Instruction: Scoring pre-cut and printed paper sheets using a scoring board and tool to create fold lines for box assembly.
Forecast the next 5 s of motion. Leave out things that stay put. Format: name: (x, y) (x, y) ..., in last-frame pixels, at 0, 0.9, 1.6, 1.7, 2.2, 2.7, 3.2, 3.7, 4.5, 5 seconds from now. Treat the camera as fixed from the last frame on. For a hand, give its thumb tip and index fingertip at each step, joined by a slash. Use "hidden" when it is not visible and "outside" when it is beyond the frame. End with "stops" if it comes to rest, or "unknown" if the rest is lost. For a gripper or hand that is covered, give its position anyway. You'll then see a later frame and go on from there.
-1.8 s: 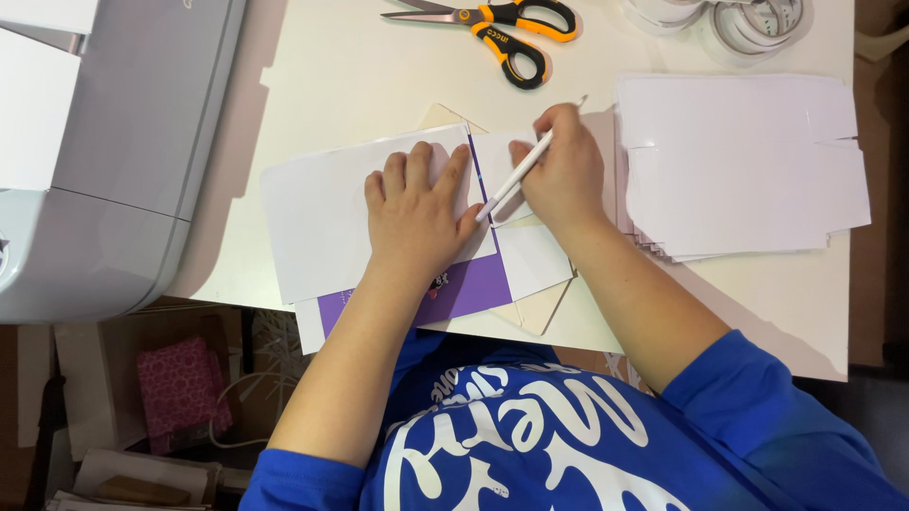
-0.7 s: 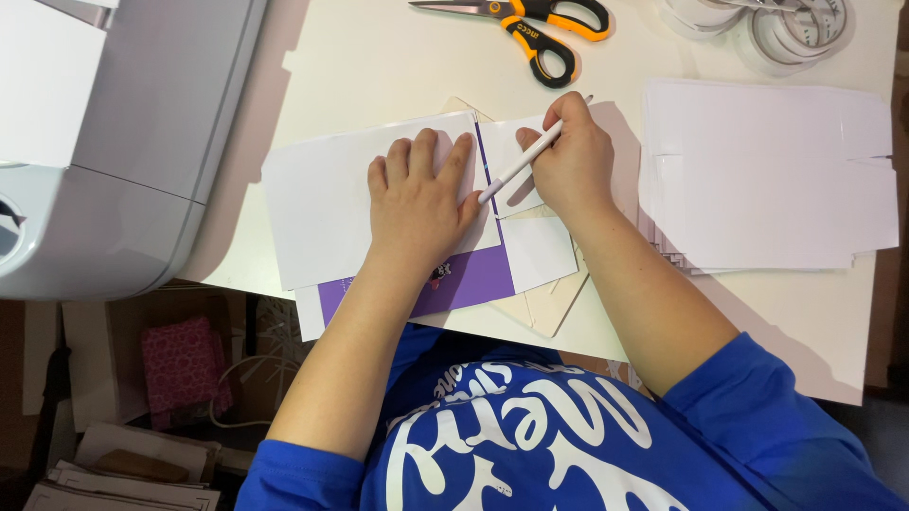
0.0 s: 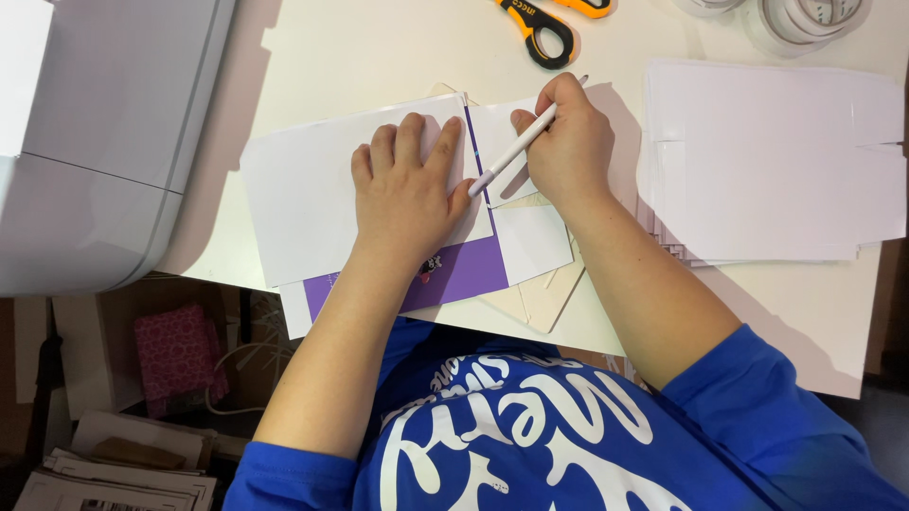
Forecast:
white pen-shaped scoring tool: (521, 142) (520, 142) (519, 141) (519, 141) (520, 138) (519, 138) (565, 199) (573, 208) (573, 229) (574, 230)
right hand: (522, 118)/(544, 122) (526, 115)/(543, 120) (519, 112)/(540, 119) (518, 113)/(540, 117) (521, 112)/(540, 117) (522, 113)/(541, 118) (530, 194)/(551, 183) (537, 207)/(561, 193) (543, 223)/(565, 208) (545, 222)/(567, 209)

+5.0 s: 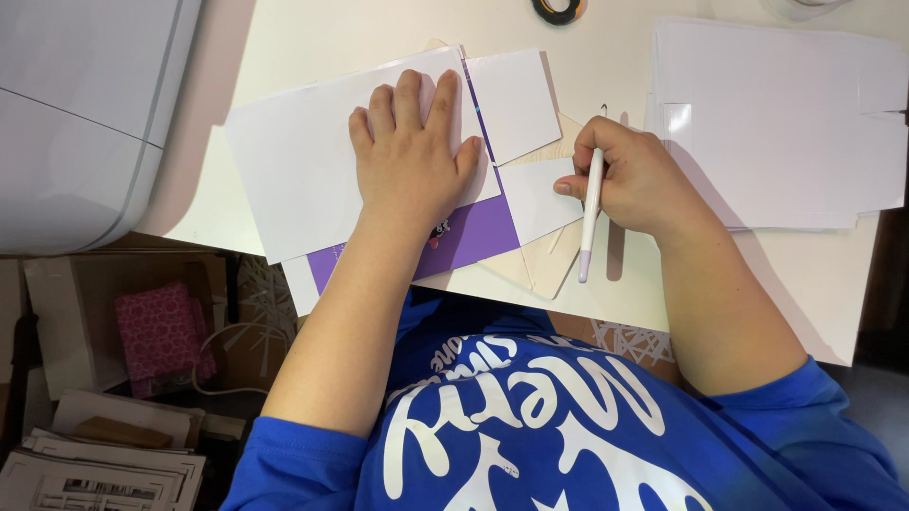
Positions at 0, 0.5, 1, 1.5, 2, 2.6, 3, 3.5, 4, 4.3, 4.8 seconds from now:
white pen-shaped scoring tool: (592, 196) (592, 198) (595, 198) (563, 107) (540, 104) (541, 105) (541, 104) stops
right hand: (560, 188)/(585, 173) (561, 188)/(588, 174) (563, 188)/(589, 174) (546, 83)/(576, 79) (541, 73)/(562, 75) stops

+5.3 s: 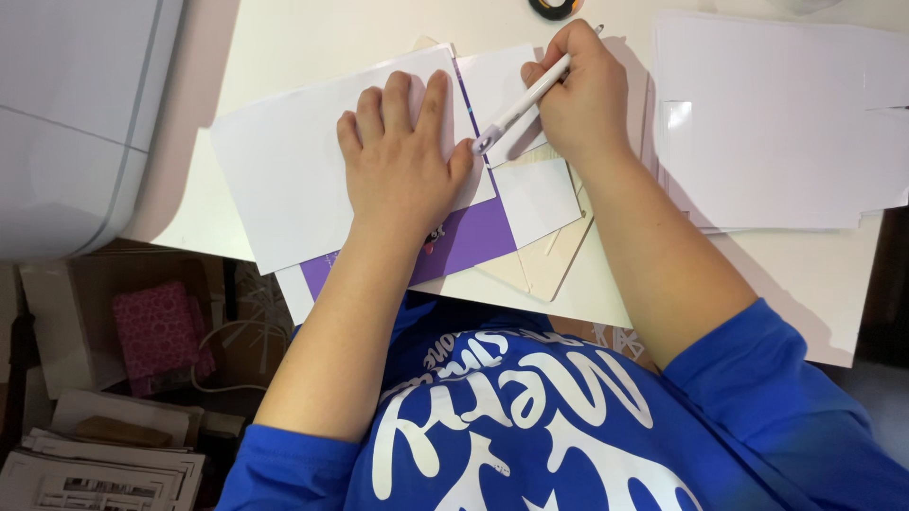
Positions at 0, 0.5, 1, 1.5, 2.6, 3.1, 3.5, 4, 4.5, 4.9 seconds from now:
white pen-shaped scoring tool: (533, 94) (579, 184) (565, 49) (541, 60) (594, 220) (633, 196) (540, 72) (545, 121) (612, 270) (567, 287)
left hand: (464, 144)/(435, 76) (461, 138)/(432, 72) (470, 144)/(447, 74) (471, 144)/(445, 76) (471, 142)/(445, 76) (468, 143)/(446, 76) (466, 144)/(445, 78) (467, 144)/(445, 77) (453, 136)/(449, 79) (423, 128)/(396, 41)
right hand: (531, 70)/(551, 71) (562, 155)/(584, 146) (484, 47)/(496, 46) (479, 56)/(491, 65) (520, 202)/(536, 216) (529, 211)/(551, 218) (473, 60)/(486, 69) (493, 107)/(505, 119) (537, 263)/(550, 273) (511, 236)/(508, 230)

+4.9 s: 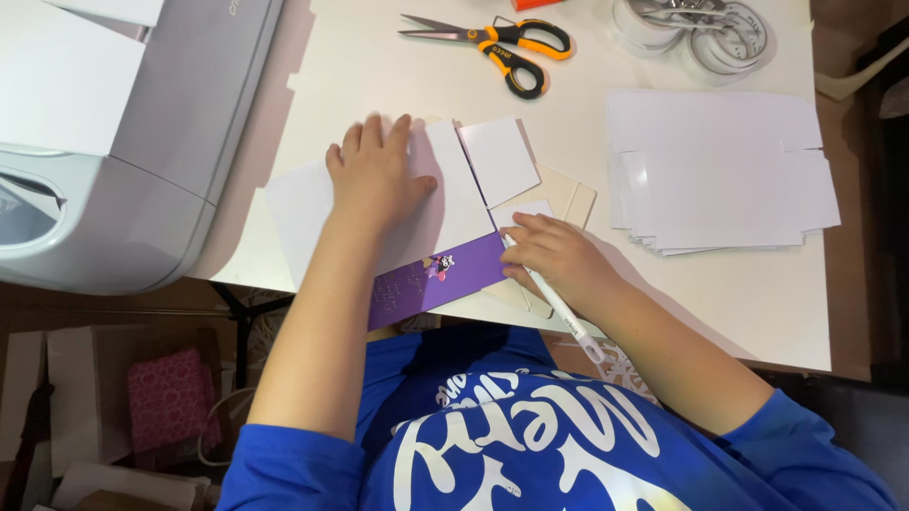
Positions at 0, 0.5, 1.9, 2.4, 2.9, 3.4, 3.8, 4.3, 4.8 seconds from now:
white pen-shaped scoring tool: (555, 301) (573, 277) (499, 239) (496, 248) (497, 253) (496, 252) (525, 174) (526, 163) (534, 162)
plain white paper sheet: (381, 207) (407, 221) (434, 252) (427, 254) (413, 260) (410, 257) (405, 257) (408, 256) (420, 252)
purple and white printed box sheet: (452, 244) (446, 244) (459, 189) (460, 191) (459, 191) (458, 193) (463, 194) (469, 191) (480, 189)
left hand: (428, 182)/(405, 120) (406, 180)/(392, 148) (351, 195)/(332, 185) (326, 191)/(326, 193) (311, 195)/(308, 195) (434, 234)/(420, 183) (457, 233)/(424, 179) (461, 233)/(431, 180) (472, 226)/(440, 171)
right hand: (504, 262)/(501, 256) (521, 248)/(518, 235) (475, 198)/(473, 199) (461, 219)/(460, 214) (452, 235)/(448, 224) (457, 232)/(449, 222) (495, 151)/(498, 132) (486, 144)/(509, 128) (500, 144)/(516, 124)

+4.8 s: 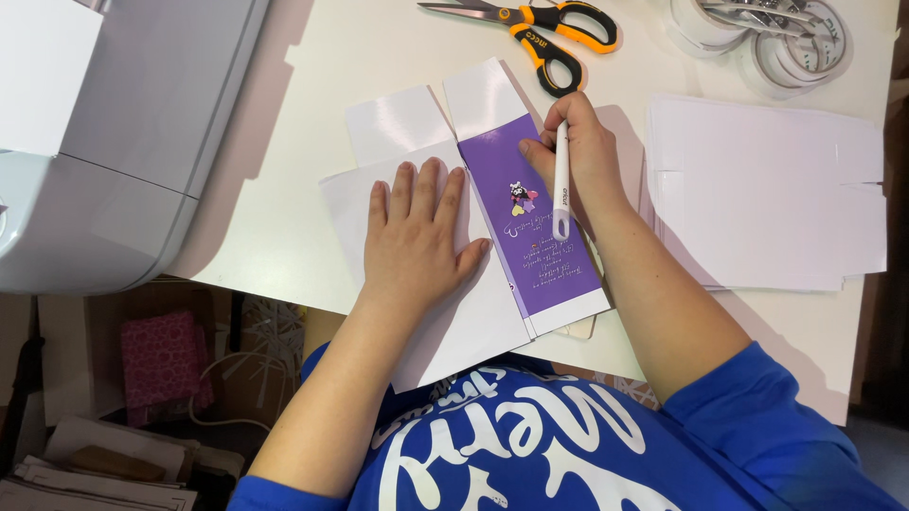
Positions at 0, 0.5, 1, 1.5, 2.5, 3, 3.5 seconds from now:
white pen-shaped scoring tool: (562, 173) (562, 180) (547, 187) (552, 195) (552, 187) (551, 186) (576, 186)
plain white paper sheet: (426, 263) (424, 270) (416, 274) (398, 246) (408, 249) (413, 250) (416, 248)
purple and white printed box sheet: (498, 194) (497, 199) (488, 205) (478, 201) (490, 191) stops
left hand: (487, 240)/(456, 173) (484, 245)/(454, 176) (476, 252)/(445, 182) (466, 233)/(448, 162) unknown
right hand: (527, 148)/(548, 128) (527, 151)/(546, 140) (520, 152)/(535, 148) (521, 165)/(540, 154) (535, 148)/(548, 140) (531, 147)/(551, 143) (526, 155)/(554, 149)

